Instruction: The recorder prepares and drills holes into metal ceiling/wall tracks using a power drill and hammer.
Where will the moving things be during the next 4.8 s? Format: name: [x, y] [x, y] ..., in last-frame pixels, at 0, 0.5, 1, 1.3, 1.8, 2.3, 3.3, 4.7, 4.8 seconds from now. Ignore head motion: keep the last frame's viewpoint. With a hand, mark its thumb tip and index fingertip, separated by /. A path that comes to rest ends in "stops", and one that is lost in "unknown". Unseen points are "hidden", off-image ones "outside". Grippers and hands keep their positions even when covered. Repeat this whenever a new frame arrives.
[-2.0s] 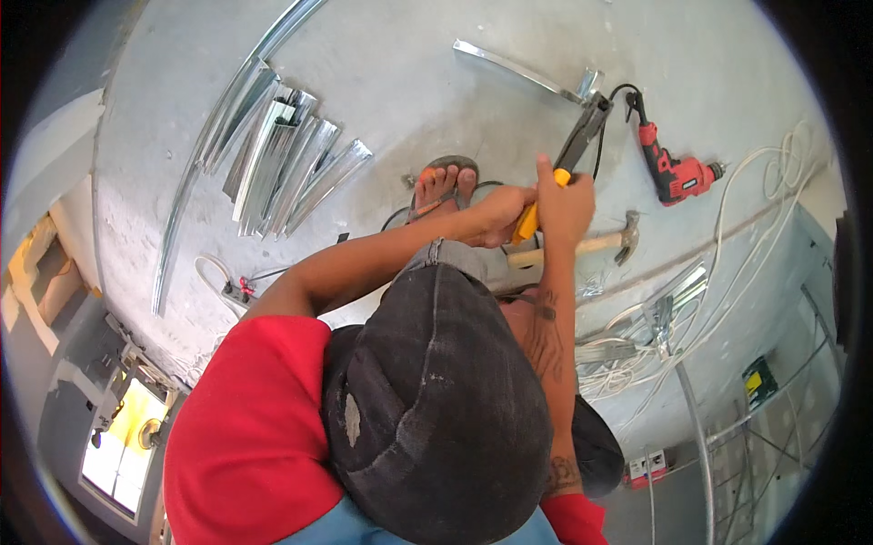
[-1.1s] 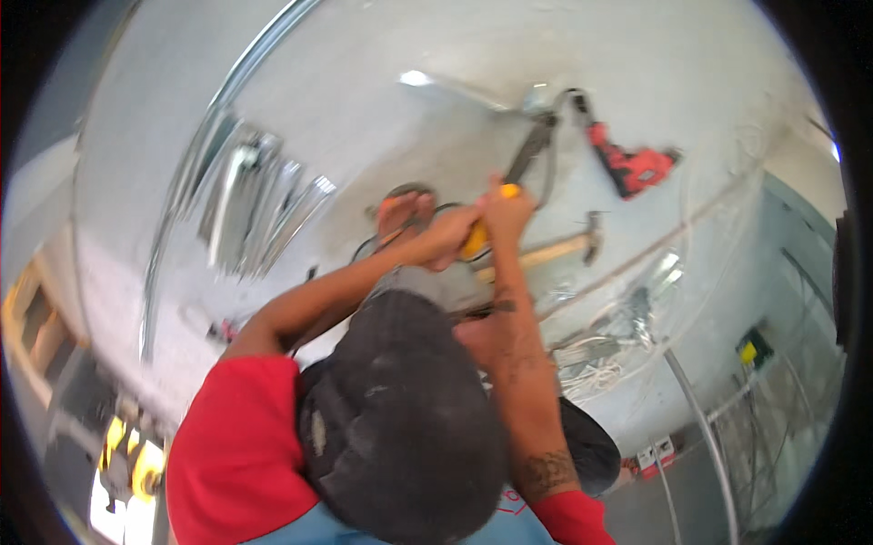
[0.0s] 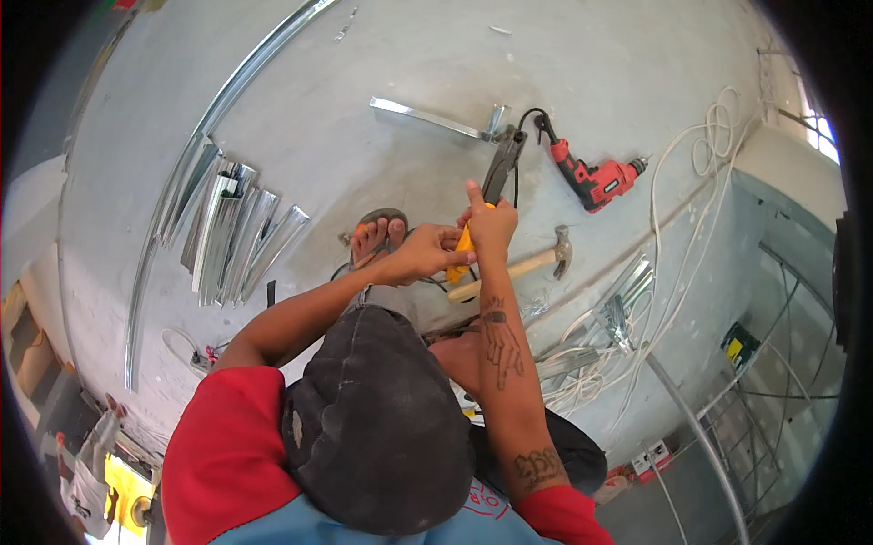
hand riveter with yellow handles: [491, 193] [542, 297] [612, 399] [592, 500] [510, 464] [455, 435] [577, 416] [546, 381] [526, 381]
L-shaped metal bracket: [445, 123] [445, 124] [478, 168] [550, 209] [669, 239] [636, 333] [623, 358] stops
left hand: [474, 253]/[473, 241] [433, 121]/[433, 101] [453, 136]/[469, 125] [509, 129]/[547, 123] [639, 209]/[624, 180] [609, 301]/[631, 295] [564, 438]/[555, 419] [245, 237]/[243, 230] [258, 244]/[256, 236]
right hand: [469, 180]/[471, 201] [538, 296]/[536, 299] [598, 461]/[599, 441] outside [531, 530]/[519, 531] [526, 503]/[514, 508] [614, 487]/[603, 494] [519, 364]/[523, 363] [523, 371]/[529, 369]

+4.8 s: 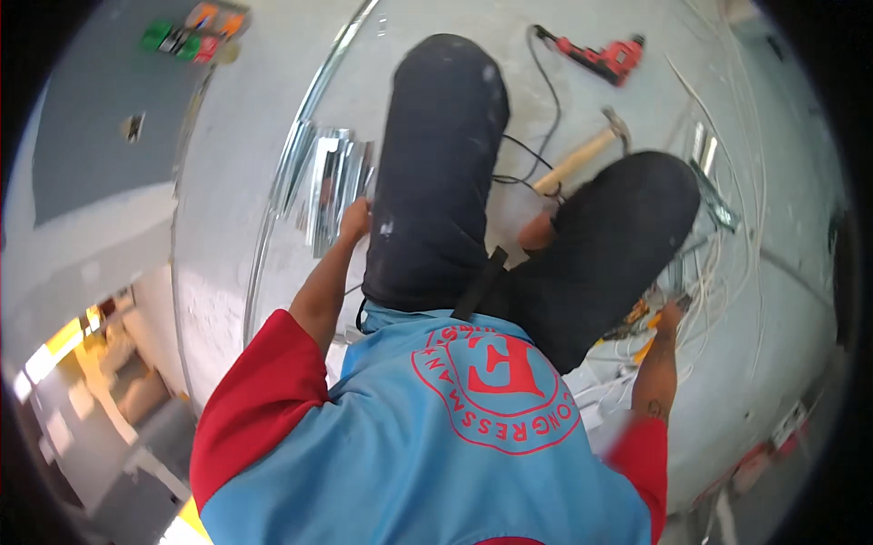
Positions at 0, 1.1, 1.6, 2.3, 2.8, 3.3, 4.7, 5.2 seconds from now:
short straight metal channel: [360, 180] [319, 25] hidden outside outside outside outside [615, 21]
left hand: [364, 203]/[362, 199] [297, 119]/[231, 57] [92, 224]/[83, 79] unknown

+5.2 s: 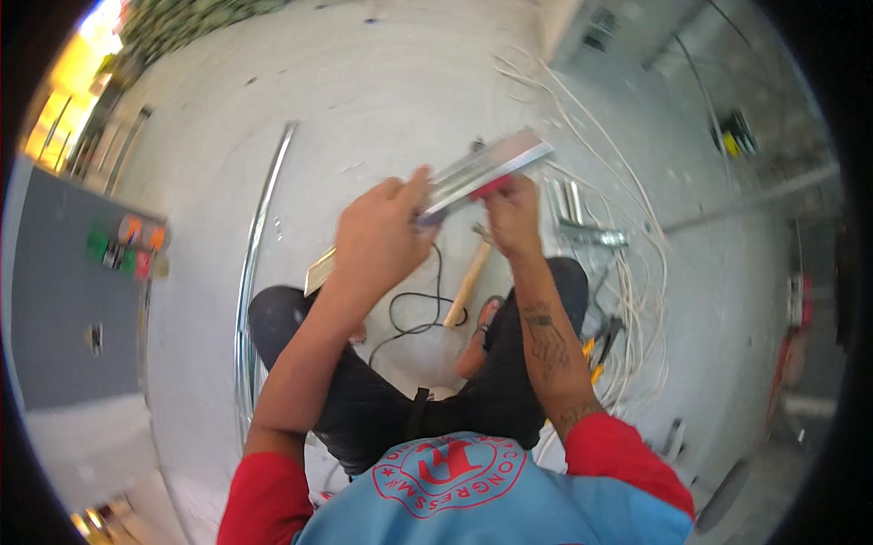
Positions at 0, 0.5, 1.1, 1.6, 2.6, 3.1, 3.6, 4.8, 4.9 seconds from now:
short straight metal channel: [430, 202] [423, 166] [427, 199] [301, 193] [351, 255] [365, 265] [352, 253] stops
claw hammer with wooden handle: [469, 277] [469, 277] [469, 277] [464, 272] [482, 285] [435, 277] [425, 272] [422, 288] [420, 286]
left hand: [431, 217]/[429, 166] [414, 199]/[406, 173] [443, 213]/[429, 218] [325, 185]/[306, 201] [351, 248]/[365, 245] [364, 250]/[370, 252] [345, 236]/[370, 241] [366, 245]/[352, 253] [368, 244]/[353, 250]
right hand: [475, 180]/[466, 167] [453, 163]/[443, 163] [456, 153]/[438, 154] [489, 218]/[493, 221] [476, 269]/[474, 276] [422, 266]/[423, 270] [414, 258]/[411, 270] [411, 273]/[411, 286] [410, 271]/[409, 283]

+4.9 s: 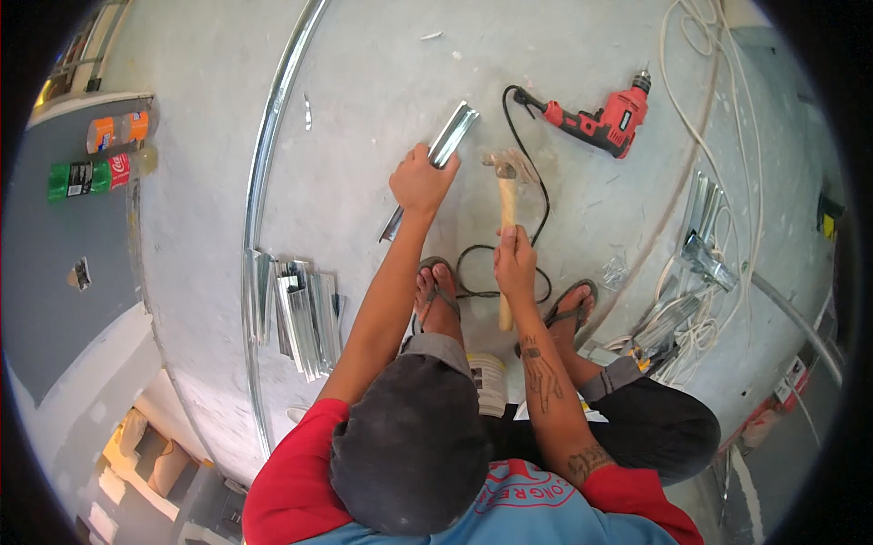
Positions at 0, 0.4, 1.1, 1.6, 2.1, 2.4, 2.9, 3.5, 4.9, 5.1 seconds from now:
short straight metal channel: [430, 169] [434, 158] [441, 158] [445, 149] [448, 146] [447, 145] [454, 161] [449, 160] [457, 161] [458, 157]
claw hammer with wooden handle: [507, 234] [505, 212] [506, 191] [510, 185] [504, 179] [502, 175] [516, 186] [501, 189] stops
left hand: [454, 154]/[429, 156] [459, 138]/[438, 141] [450, 149]/[436, 145] [449, 152]/[441, 150] [450, 151]/[441, 146] [451, 154]/[441, 150] [454, 170]/[447, 166] stops
right hand: [509, 224]/[499, 233] [503, 202]/[498, 216] [495, 175]/[497, 190] [497, 177]/[496, 189] [487, 168]/[491, 178] [483, 170]/[490, 179] [498, 179]/[504, 190] [485, 184]/[491, 192] [493, 187]/[505, 197] [491, 186]/[502, 195]

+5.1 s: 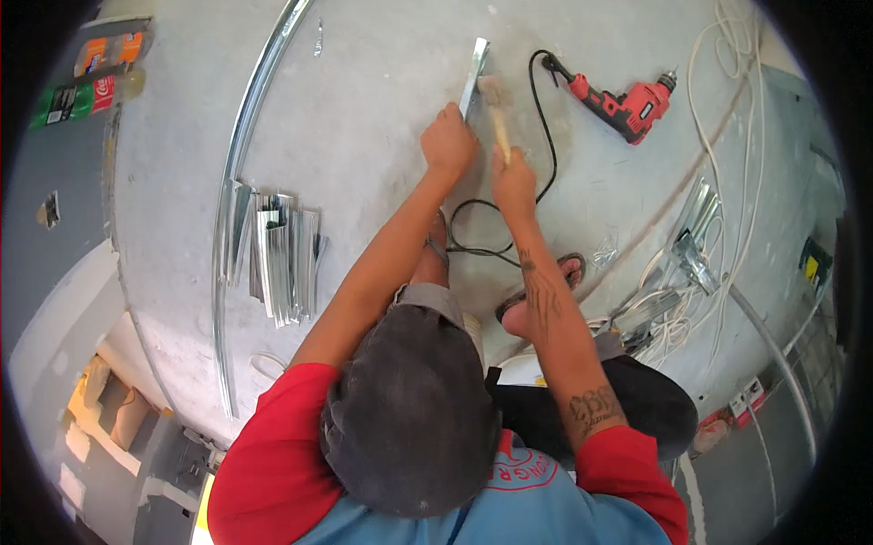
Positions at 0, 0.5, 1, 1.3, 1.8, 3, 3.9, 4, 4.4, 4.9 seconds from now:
short straight metal channel: [462, 109] [445, 109] [420, 112] [414, 113] [433, 101] [445, 87] [454, 81] stops
claw hammer with wooden handle: [506, 150] [529, 162] [588, 221] [584, 224] [581, 222] [515, 194] [511, 196] [503, 190] [503, 178] [505, 182]
left hand: [459, 121]/[452, 117] [447, 111]/[436, 118] [430, 102]/[446, 123] [413, 139]/[457, 111] [433, 108]/[428, 90] [443, 65]/[412, 50] [455, 52]/[435, 38] stops
right hand: [495, 141]/[504, 153] [518, 157]/[523, 163] [588, 203]/[596, 217] [579, 210]/[591, 221] [573, 210]/[579, 221] [507, 182]/[505, 192] [504, 184]/[502, 192] [501, 179]/[495, 193] [503, 170]/[500, 185] [499, 175]/[501, 185]

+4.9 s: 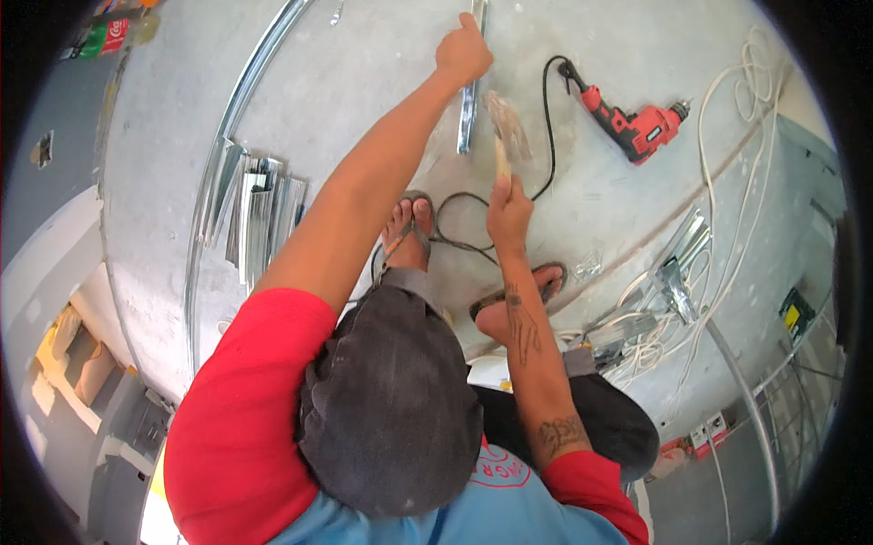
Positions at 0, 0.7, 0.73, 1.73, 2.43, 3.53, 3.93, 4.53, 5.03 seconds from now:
short straight metal channel: [472, 74] [459, 48] [457, 48] [469, 53] [470, 54] [473, 56] [471, 53] [432, 18] [653, 227]
claw hammer with wooden handle: [503, 180] [519, 159] [516, 156] [501, 166] [502, 164] [510, 157] [507, 149] [581, 216] [618, 431]
left hand: [476, 46]/[458, 23] [466, 22]/[444, 1] [463, 22]/outside [468, 22]/outside [469, 22]/outside [470, 23]/[452, 2] [472, 22]/[455, 0] outside unknown
right hand: [499, 172]/[498, 182] [525, 158]/[507, 176] [523, 154]/[506, 173] [501, 150]/[493, 170] [497, 148]/[498, 164] [498, 139]/[498, 154] [501, 134]/[506, 154] [574, 199]/[579, 214] [635, 417]/[749, 324]

